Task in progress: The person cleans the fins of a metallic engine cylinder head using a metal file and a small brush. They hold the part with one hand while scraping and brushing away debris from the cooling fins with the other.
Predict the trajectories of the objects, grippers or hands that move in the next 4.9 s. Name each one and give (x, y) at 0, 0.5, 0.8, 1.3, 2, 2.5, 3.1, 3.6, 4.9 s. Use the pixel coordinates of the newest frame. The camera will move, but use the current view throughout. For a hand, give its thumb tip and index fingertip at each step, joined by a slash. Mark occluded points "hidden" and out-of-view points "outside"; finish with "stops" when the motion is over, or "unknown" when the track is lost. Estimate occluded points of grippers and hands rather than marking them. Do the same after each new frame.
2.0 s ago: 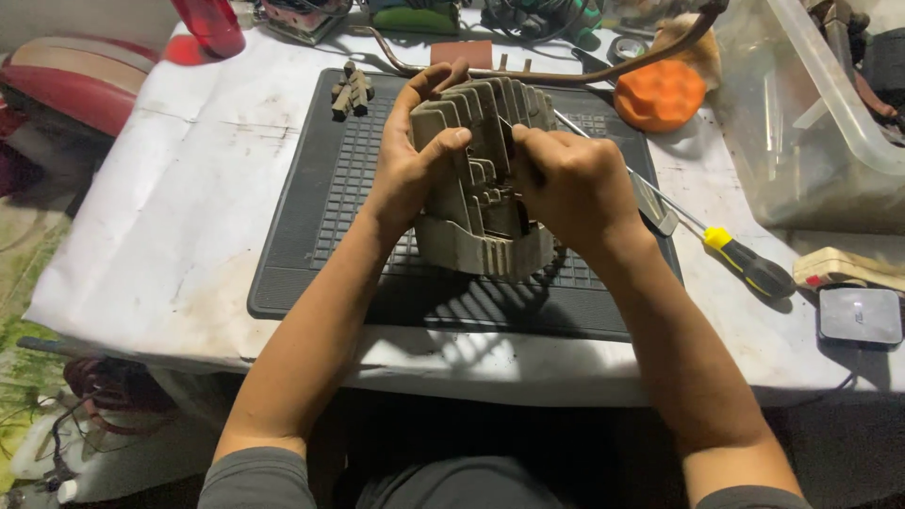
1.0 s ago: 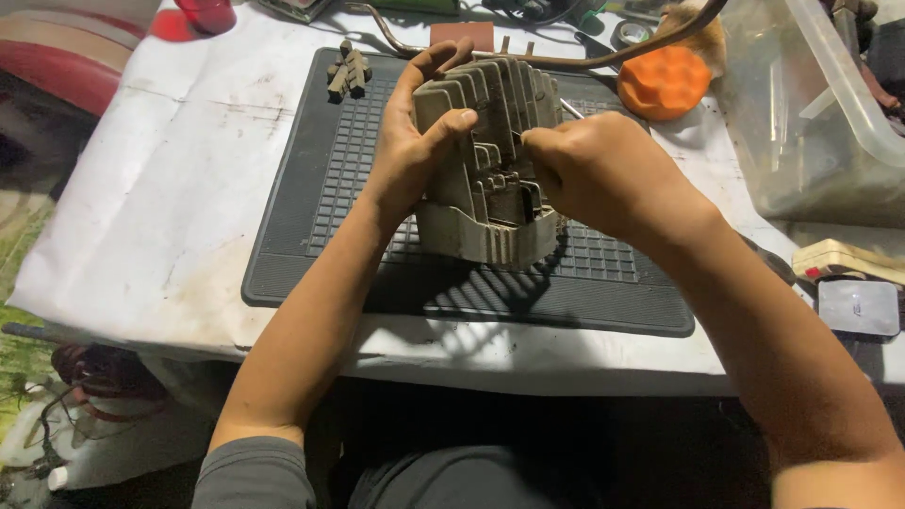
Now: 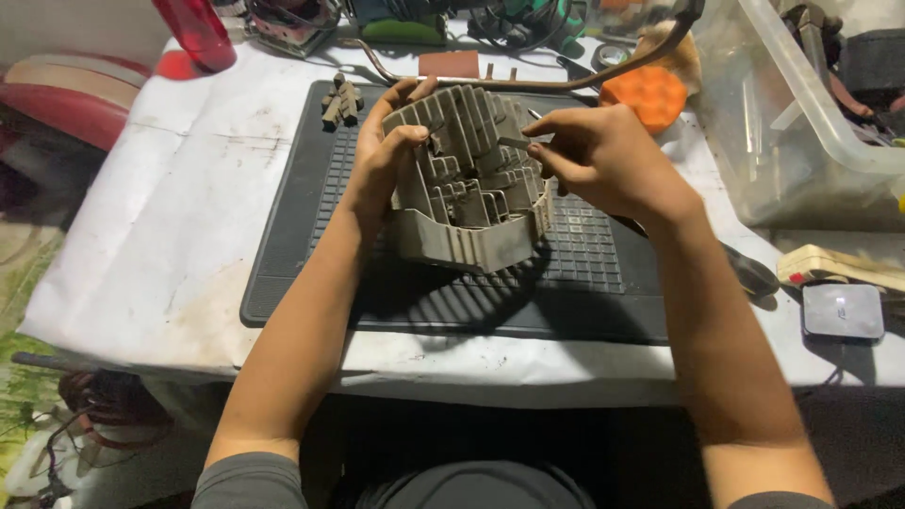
finned metal cylinder head: (468, 178) (449, 178) (450, 179) (459, 180) (480, 189) (478, 191) (478, 195) (480, 196) (472, 188)
thin flat metal file blade: (515, 143) (494, 158) (496, 158) (520, 142) (527, 114) (498, 108) (461, 100) hidden hidden
left hand: (421, 129)/(417, 83) (394, 137)/(404, 113) (406, 138)/(410, 121) (413, 141)/(408, 110) (435, 129)/(417, 84) (433, 129)/(421, 83) (442, 131)/(426, 87) (444, 134)/(428, 86) (437, 128)/(424, 83)
right hand: (532, 155)/(526, 148) (512, 167)/(508, 164) (515, 168)/(512, 165) (534, 143)/(531, 140) (542, 137)/(538, 127) (492, 96)/(504, 109) (494, 110)/(509, 121) (513, 126)/(503, 128) (502, 183)/(511, 188)

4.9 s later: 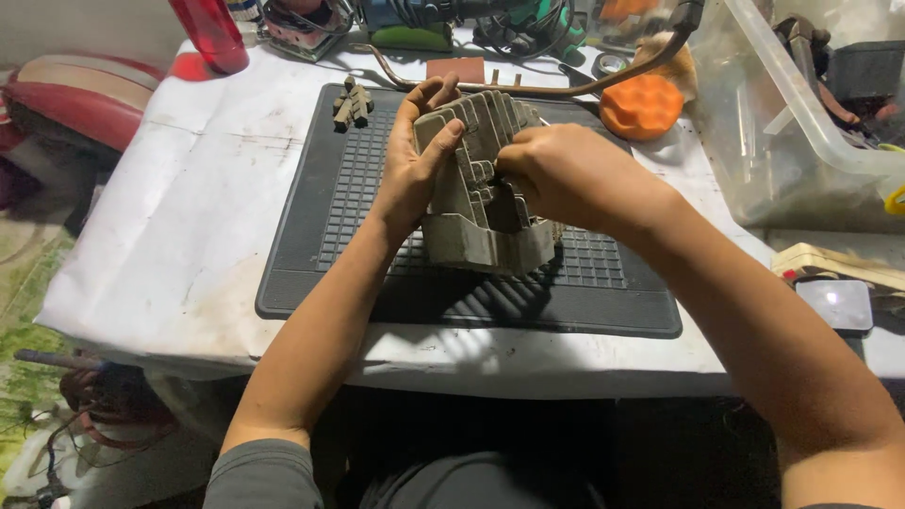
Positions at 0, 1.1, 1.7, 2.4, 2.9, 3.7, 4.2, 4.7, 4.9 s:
finned metal cylinder head: (486, 184) (487, 182) (488, 184) (482, 179) (479, 180) (470, 177) (467, 182) (512, 199) (515, 199)
thin flat metal file blade: hidden hidden hidden hidden hidden (523, 128) (534, 133) (585, 104) (581, 106)
left hand: (455, 126)/(442, 83) (452, 124)/(438, 82) (449, 125)/(438, 84) (446, 122)/(435, 82) (442, 121)/(433, 84) (415, 120)/(402, 111) (422, 138)/(425, 136) (453, 149)/(447, 150) (472, 132)/(462, 118)
right hand: (515, 179)/(524, 183) (509, 162)/(516, 158) (504, 121)/(513, 128) (507, 170)/(516, 176) (521, 179)/(519, 192) (536, 138)/(532, 127) (544, 143)/(541, 132) (590, 117)/(597, 98) (578, 125)/(587, 101)

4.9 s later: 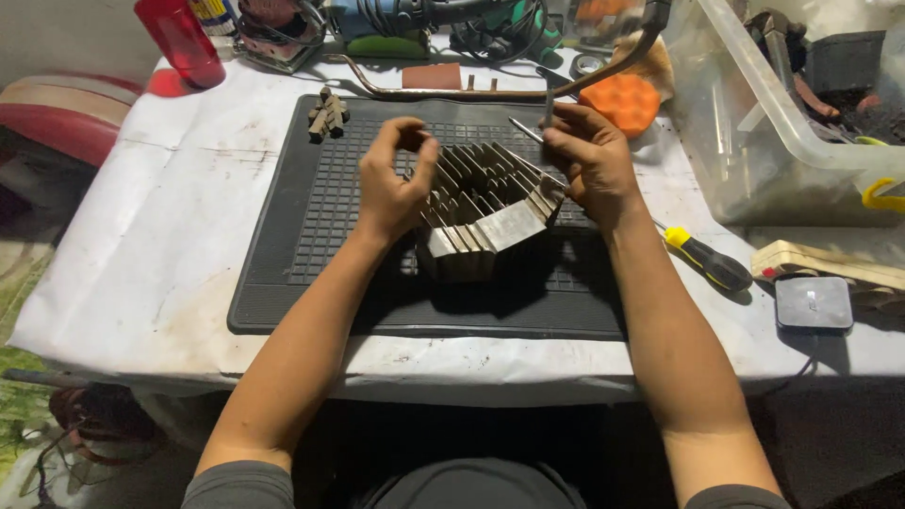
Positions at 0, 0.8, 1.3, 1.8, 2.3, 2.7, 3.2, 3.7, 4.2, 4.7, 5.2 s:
finned metal cylinder head: (489, 206) (489, 206) (474, 205) (470, 205) (472, 192) (473, 187) (476, 189) (489, 186) stops
thin flat metal file blade: (549, 112) (452, 129) (397, 139) (402, 136) (422, 135) (414, 130) (418, 140) (414, 175) (410, 214) (413, 158) hidden
left hand: (436, 142)/(427, 128) (443, 173)/(452, 156) (381, 152)/(384, 142) (391, 152)/(394, 143) (415, 154)/(416, 147) (407, 147)/(409, 142) (410, 155)/(414, 151) (475, 269)/(480, 264) (401, 232)/(401, 227) (404, 167)/(406, 161) (422, 162)/(418, 163)
right hand: (545, 131)/(554, 106) (490, 168)/(502, 135) (418, 276)/(434, 219) (466, 259)/(469, 201) (477, 234)/(487, 173) (477, 227)/(489, 159) (479, 226)/(534, 130) (550, 152)/(576, 108) (531, 146)/(539, 129) (532, 158)/(550, 143) (532, 158)/(548, 145)

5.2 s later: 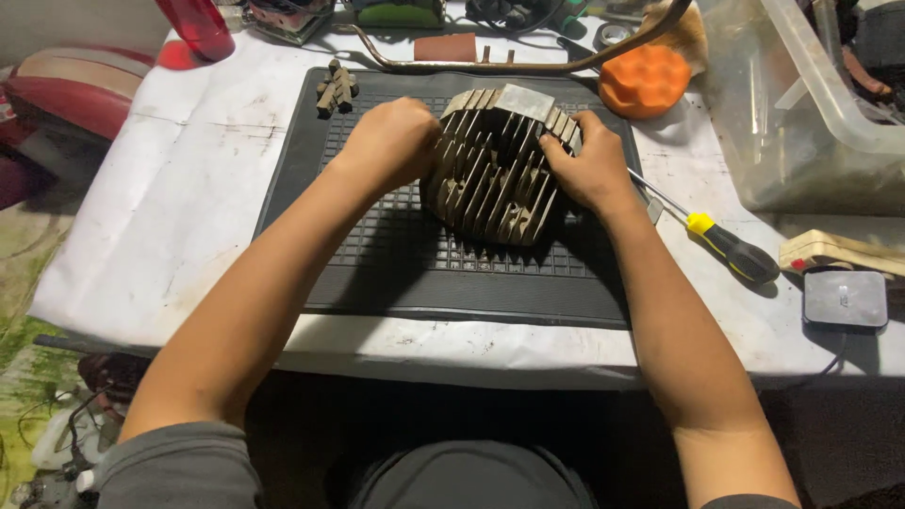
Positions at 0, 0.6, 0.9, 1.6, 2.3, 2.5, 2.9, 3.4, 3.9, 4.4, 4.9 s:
left hand: (429, 141)/(425, 142) (423, 137)/(428, 145) (435, 147)/(436, 152) (425, 173)/(427, 184) (407, 162)/(407, 169) (408, 171)/(409, 177) (383, 210)/(393, 218) (397, 213)/(419, 186) (410, 218)/(416, 223) (399, 228)/(405, 229) (403, 226)/(413, 225)

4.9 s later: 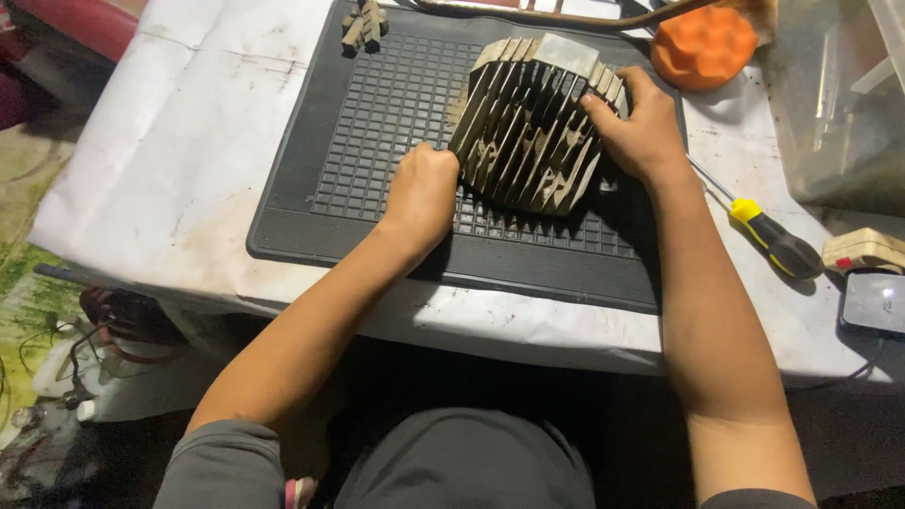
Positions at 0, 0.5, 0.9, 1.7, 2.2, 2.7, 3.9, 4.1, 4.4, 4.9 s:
thin flat metal file blade: hidden hidden (449, 181) (453, 131) (456, 99) (454, 107) (433, 130) stops
small orange-handled screwdriver: hidden hidden hidden (631, 148) (627, 137) (684, 46) (640, 101) (628, 114) (592, 226) (566, 230)
left hand: (425, 183)/(436, 183) (450, 169)/(441, 180) (455, 175)/(437, 181) (441, 83)/(443, 82) (441, 110)/(443, 108) (440, 101)/(448, 84) (508, 121)/(491, 58) (515, 111)/(490, 43) (529, 90)/(490, 44) (522, 93)/(495, 45)
right hand: (586, 99)/(608, 79) (589, 99)/(609, 80) (588, 100)/(611, 78) (719, 72)/(713, 85) (619, 147)/(636, 140) (702, 56)/(697, 69) (639, 86)/(651, 79) (628, 89)/(651, 89) (589, 241)/(608, 250) (561, 273)/(567, 283)

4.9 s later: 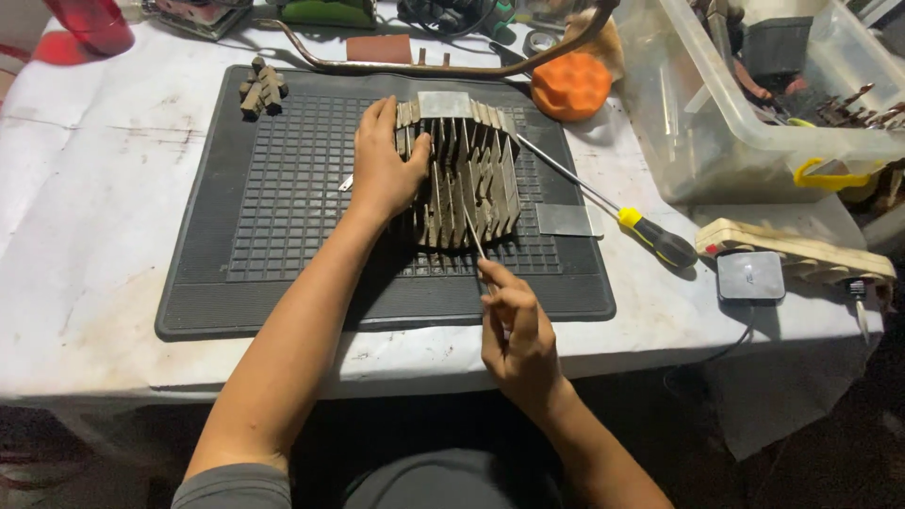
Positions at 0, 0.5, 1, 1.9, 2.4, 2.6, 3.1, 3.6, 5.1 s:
finned metal cylinder head: (455, 170) (456, 172) (462, 171) (460, 159) (381, 143) (380, 140) (382, 143) stops
small orange-handled screwdriver: (484, 260) (477, 246) (476, 243) (483, 218) (418, 198) (412, 202) (405, 204) (409, 209) (394, 265)
left hand: (427, 140)/(394, 100) (429, 144)/(392, 101) (432, 132)/(418, 87) (438, 136)/(411, 46) (366, 134)/(335, 64) (362, 130)/(333, 68) (364, 133)/(331, 68) (362, 131)/(329, 66) (416, 275)/(419, 247)
right hand: (486, 300)/(493, 308) (470, 278)/(475, 287) (469, 289)/(471, 288) (507, 280)/(492, 250) (444, 252)/(434, 230) (434, 252)/(418, 221) (419, 253)/(410, 225) (425, 261)/(415, 234) (398, 115)/(416, 85)

